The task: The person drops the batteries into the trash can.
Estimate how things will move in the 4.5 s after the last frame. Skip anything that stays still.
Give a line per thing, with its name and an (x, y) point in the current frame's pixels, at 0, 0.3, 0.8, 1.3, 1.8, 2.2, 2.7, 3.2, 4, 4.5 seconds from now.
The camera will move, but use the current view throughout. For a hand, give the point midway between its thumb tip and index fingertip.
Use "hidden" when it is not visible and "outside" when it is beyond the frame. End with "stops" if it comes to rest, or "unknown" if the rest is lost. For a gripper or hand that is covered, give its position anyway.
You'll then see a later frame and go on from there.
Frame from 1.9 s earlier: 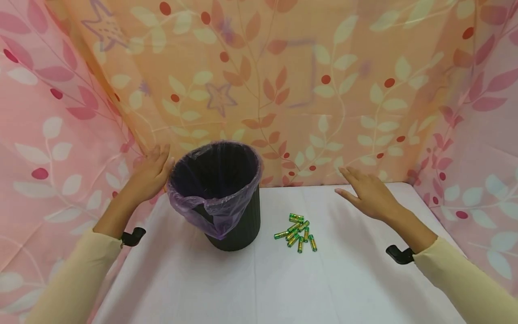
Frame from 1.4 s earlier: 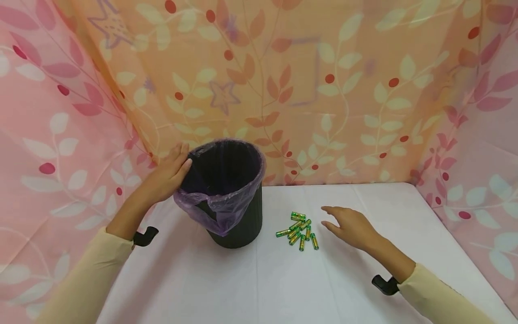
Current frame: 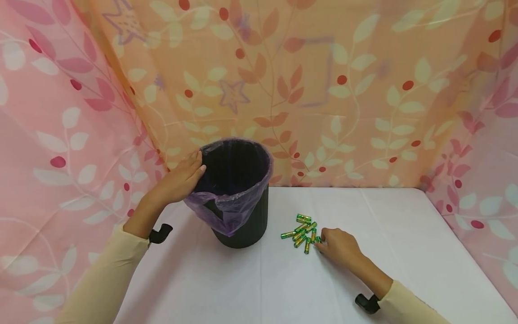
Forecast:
green and gold battery: (319, 240) (319, 240) (322, 237) (325, 231) (327, 221) (325, 213) (318, 199) (305, 185) (278, 166) (258, 164)
right hand: (319, 247) (321, 248) (325, 244) (327, 235) (328, 225) (326, 217) (318, 203) (305, 189) (278, 170) (258, 167)

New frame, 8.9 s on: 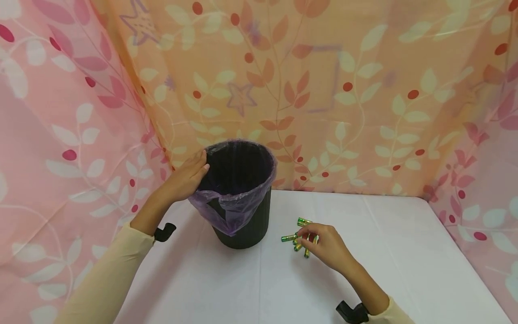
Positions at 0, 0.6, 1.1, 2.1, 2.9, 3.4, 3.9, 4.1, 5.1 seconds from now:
right hand: (297, 242) (299, 247) (305, 246) (312, 246) (321, 245) (323, 248) (325, 248) (324, 246) (312, 238)

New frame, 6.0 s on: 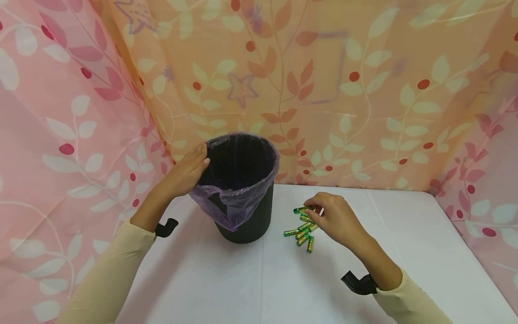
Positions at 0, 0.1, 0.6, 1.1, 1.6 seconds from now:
green and gold battery: (302, 210) (300, 206) (291, 188) (281, 174) hidden
right hand: (304, 213) (302, 209) (293, 190) (283, 172) unknown

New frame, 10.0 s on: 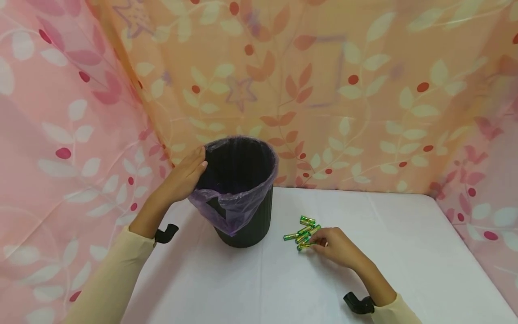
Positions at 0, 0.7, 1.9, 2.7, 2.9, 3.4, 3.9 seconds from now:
green and gold battery: (305, 247) (304, 233) (289, 205) (276, 188) (271, 179) (255, 172) hidden
right hand: (311, 248) (309, 236) (293, 208) (279, 186) (274, 177) (255, 167) unknown

